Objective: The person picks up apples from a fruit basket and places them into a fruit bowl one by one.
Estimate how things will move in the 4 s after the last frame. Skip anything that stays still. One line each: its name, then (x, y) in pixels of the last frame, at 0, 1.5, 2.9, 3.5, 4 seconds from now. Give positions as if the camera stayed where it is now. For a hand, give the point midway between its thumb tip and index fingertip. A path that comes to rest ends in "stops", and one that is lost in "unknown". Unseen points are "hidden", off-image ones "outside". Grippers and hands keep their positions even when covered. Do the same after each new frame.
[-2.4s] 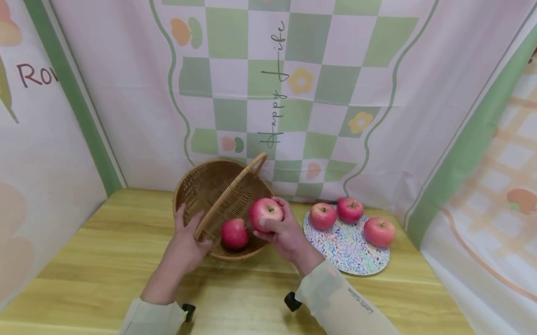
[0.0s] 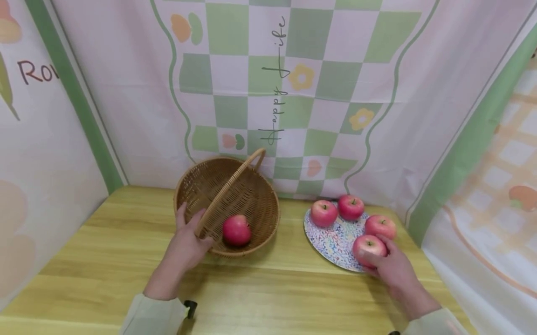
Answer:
right hand: (380, 242) (396, 214) (262, 206) (253, 218) (244, 227)

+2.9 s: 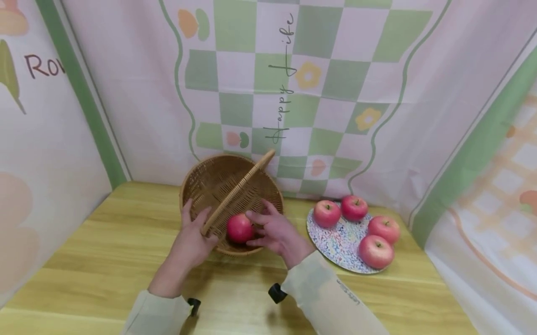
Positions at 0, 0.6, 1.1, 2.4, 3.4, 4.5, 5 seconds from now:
red apple: (240, 228) (243, 230) (238, 231) (239, 227) (261, 218) (323, 253) (338, 245)
right hand: (266, 205) (256, 217) (247, 225) (245, 223) (273, 210) (330, 249) (344, 240)

